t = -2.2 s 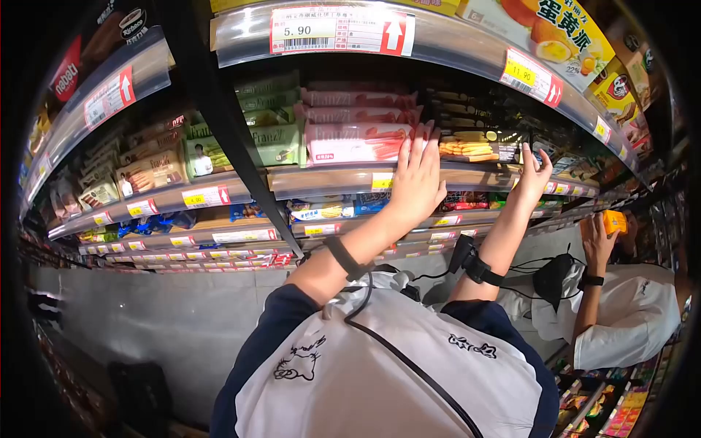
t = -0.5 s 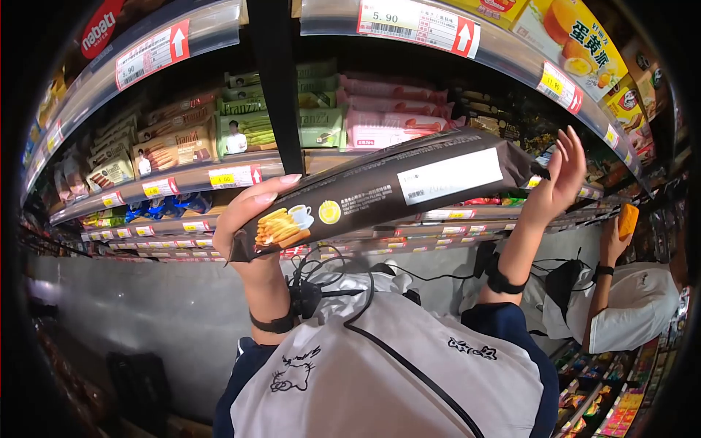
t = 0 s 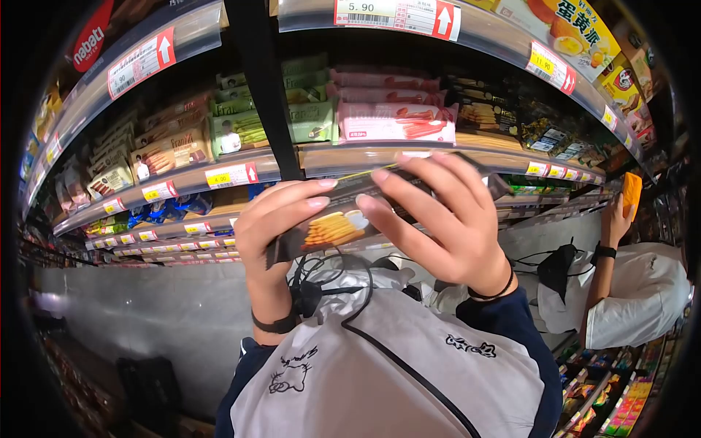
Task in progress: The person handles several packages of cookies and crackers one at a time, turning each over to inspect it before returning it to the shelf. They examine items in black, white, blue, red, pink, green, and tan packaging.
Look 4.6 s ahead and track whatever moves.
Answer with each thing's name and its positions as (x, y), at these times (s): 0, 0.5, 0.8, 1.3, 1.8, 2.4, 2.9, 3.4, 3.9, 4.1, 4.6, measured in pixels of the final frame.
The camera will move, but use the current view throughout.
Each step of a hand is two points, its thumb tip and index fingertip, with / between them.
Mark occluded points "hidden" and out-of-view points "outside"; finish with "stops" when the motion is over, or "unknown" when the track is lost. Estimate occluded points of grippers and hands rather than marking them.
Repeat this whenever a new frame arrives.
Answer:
black biscuit stick pack: (372, 203) (493, 127) (493, 129) stops
white and navy milk biscuit pack: (344, 193) (344, 193) (344, 193) (344, 193) (341, 193) (358, 190) (376, 216) (376, 239) (391, 252) (389, 254) (384, 249)
left hand: (320, 225)/(320, 197) (296, 187)/(298, 159) (306, 189)/(309, 163) (294, 191)/(292, 185) (337, 207)/(327, 194) (326, 204)/(308, 200) (352, 238)/(347, 203) (336, 279)/(308, 215) (353, 262)/(338, 232) (352, 260)/(335, 233) (349, 263)/(340, 231)
right hand: (386, 218)/(377, 204) (514, 131)/(515, 112) (505, 129)/(504, 115) (429, 189)/(422, 175) (349, 187)/(349, 174) (374, 202)/(376, 181) (409, 229)/(411, 212) (420, 258)/(452, 204) (439, 245)/(486, 211) (440, 247)/(487, 212) (428, 244)/(466, 213)

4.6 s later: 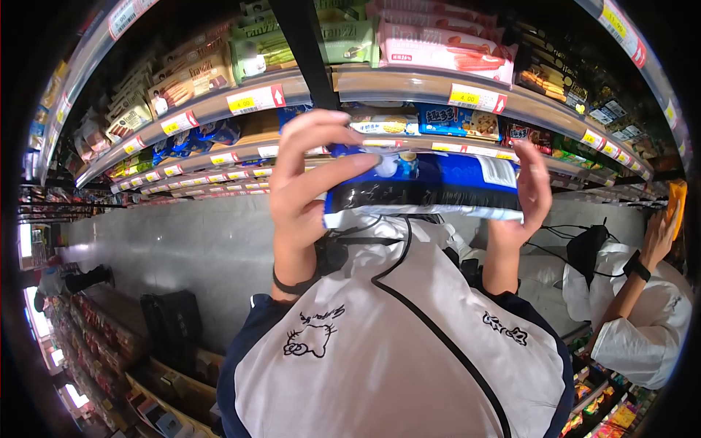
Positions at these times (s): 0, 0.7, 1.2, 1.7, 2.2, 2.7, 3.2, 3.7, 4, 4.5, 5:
white and navy milk biscuit pack: (425, 184) (419, 123) (383, 125) stops
blue Chips Ahoy cookie pack: (459, 123) (459, 123) (459, 123) (459, 123) (463, 113) (422, 111) (422, 149) (383, 147) (390, 172) (408, 188) (400, 156)
left hand: (377, 198)/(370, 157) (375, 161)/(363, 133) (366, 165)/(356, 136) (369, 170)/(363, 138) (369, 172)/(358, 144) (379, 171)/(361, 152) (357, 194)/(357, 149) (316, 178)/(307, 157) (304, 186)/(288, 181) (311, 200)/(297, 196) (328, 160)/(319, 144)
right hand: (475, 191)/(525, 162) (444, 121)/(444, 120) (412, 107)/(425, 86) (453, 142)/(456, 112) (467, 139)/(473, 113) (447, 170)/(443, 130) (453, 160)/(468, 161) (468, 157)/(572, 163) (478, 176)/(553, 194) (490, 197)/(566, 214) (519, 160)/(601, 173)

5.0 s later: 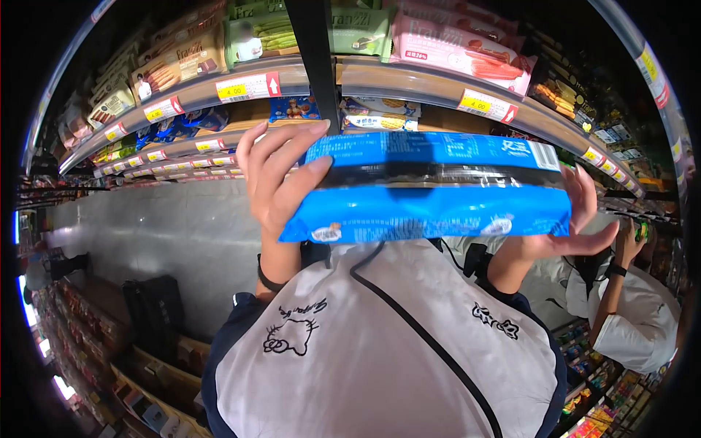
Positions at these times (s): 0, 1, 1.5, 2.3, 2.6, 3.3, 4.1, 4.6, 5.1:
blue Chips Ahoy cookie pack: (427, 186) (463, 128) (457, 125) stops
dark red Chips Ahoy cookie pack: (532, 147) (532, 147) (523, 142) (524, 144) (473, 163) (381, 189) (395, 269) (387, 242) (375, 237)
left hand: (335, 171)/(327, 155) (375, 185)/(370, 149) (379, 175)/(373, 143) (378, 177)/(370, 145) (399, 183)/(399, 145) (367, 176)/(371, 150) (329, 243)/(326, 190) (319, 233)/(299, 209) (306, 240)/(281, 223)
right hand: (535, 188)/(613, 215) (508, 130)/(502, 133) (512, 142)/(523, 125) (525, 160)/(543, 134) (475, 187)/(482, 138) (388, 214)/(391, 145) (520, 238)/(521, 194) (505, 192)/(518, 155) (530, 177)/(565, 142)

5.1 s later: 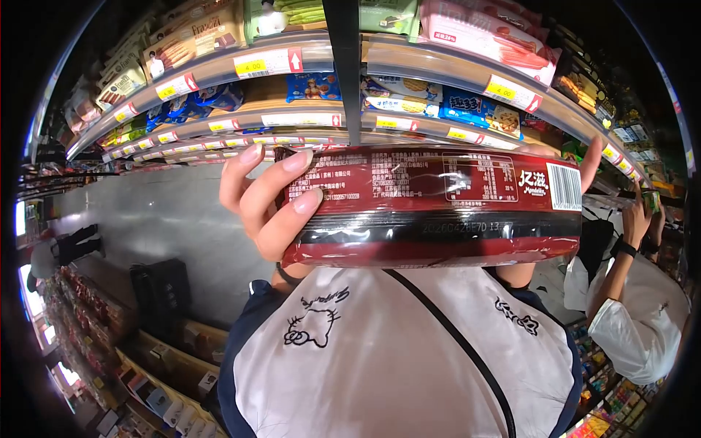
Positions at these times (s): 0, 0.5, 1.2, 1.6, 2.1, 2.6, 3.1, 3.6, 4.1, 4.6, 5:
dark red Chips Ahoy cookie pack: (429, 208) (424, 197) (423, 190) (422, 186) (417, 183) (432, 195) (442, 183) (428, 157) (460, 142) (550, 142) (536, 138)
left hand: (337, 215)/(310, 195) (325, 188)/(248, 191) (307, 179)/(255, 165) (304, 178)/(256, 150) (295, 183)/(251, 141) (341, 181)/(308, 181) (398, 185)/(399, 166) (388, 162)/(389, 137) (420, 165)/(421, 130) (439, 137)/(437, 102) (419, 118)/(407, 108)
right hand: (560, 166)/(592, 135) (543, 166)/(561, 137) (532, 225)/(574, 136) (526, 209)/(570, 130) (518, 200)/(563, 123) (535, 151)/(551, 108) (485, 155)/(523, 110) (491, 162)/(484, 118) (484, 157)/(480, 133) (563, 140)/(569, 128) (541, 129)/(545, 118)

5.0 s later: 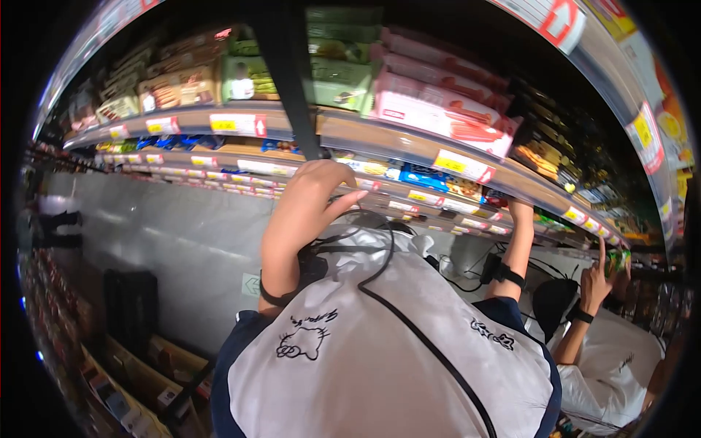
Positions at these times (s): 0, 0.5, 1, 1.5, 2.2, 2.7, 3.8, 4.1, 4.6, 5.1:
blue Prince cookie bag: (282, 148) (282, 148) (288, 146) (265, 146) (252, 252) (309, 244) (268, 230) (225, 230) (257, 148) (286, 145)
left hand: (358, 195)/(349, 184) (249, 139)/(245, 131) (286, 136)/(278, 117) (258, 130)/(248, 119) (193, 294)/(201, 284) (266, 277)/(248, 304) (239, 221)/(225, 199) (215, 215)/(221, 193) (255, 154)/(247, 145) (275, 133)/(271, 121)
right hand: (505, 191)/(511, 180) (389, 223)/(386, 198) (363, 237)/(361, 210) (364, 237)/(365, 211) (320, 247)/(330, 178) (350, 284)/(416, 253) (347, 224)/(389, 175) (391, 180)/(393, 142) (384, 176)/(379, 144) (387, 170)/(379, 142)

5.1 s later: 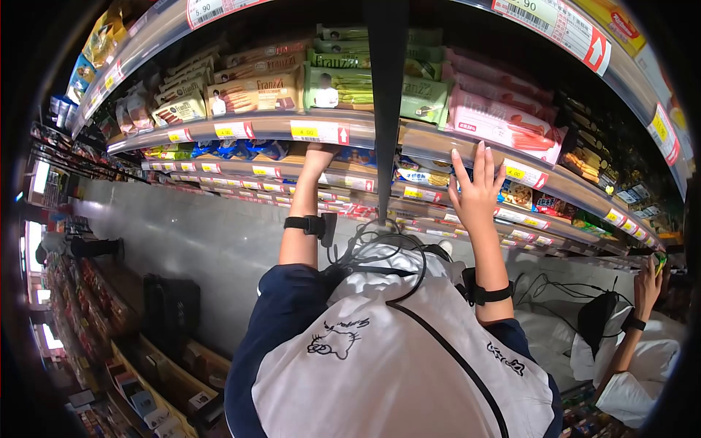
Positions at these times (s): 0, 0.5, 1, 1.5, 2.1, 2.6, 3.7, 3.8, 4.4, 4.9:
pink Franzzi biscuit pack: (505, 128) (505, 128) (505, 128) (505, 128) (500, 123) (509, 121) (476, 238) (476, 237) (477, 204) (507, 122)
left hand: (342, 145)/(337, 134) (362, 159)/(360, 151) (457, 165)/(465, 122) (467, 165)/(468, 120) (458, 178)/(474, 131) (465, 179)/(450, 129) (388, 200)/(384, 183) (391, 200)/(386, 180) (430, 203)/(439, 179) (420, 174)/(425, 158)
right hand: (455, 178)/(451, 152) (453, 178)/(450, 151) (519, 174)/(557, 157) (549, 162)/(570, 145) (509, 127)/(516, 104) (534, 140)/(544, 117) (559, 223)/(573, 203) (555, 228)/(580, 201) (494, 222)/(489, 196) (524, 130)/(525, 115)

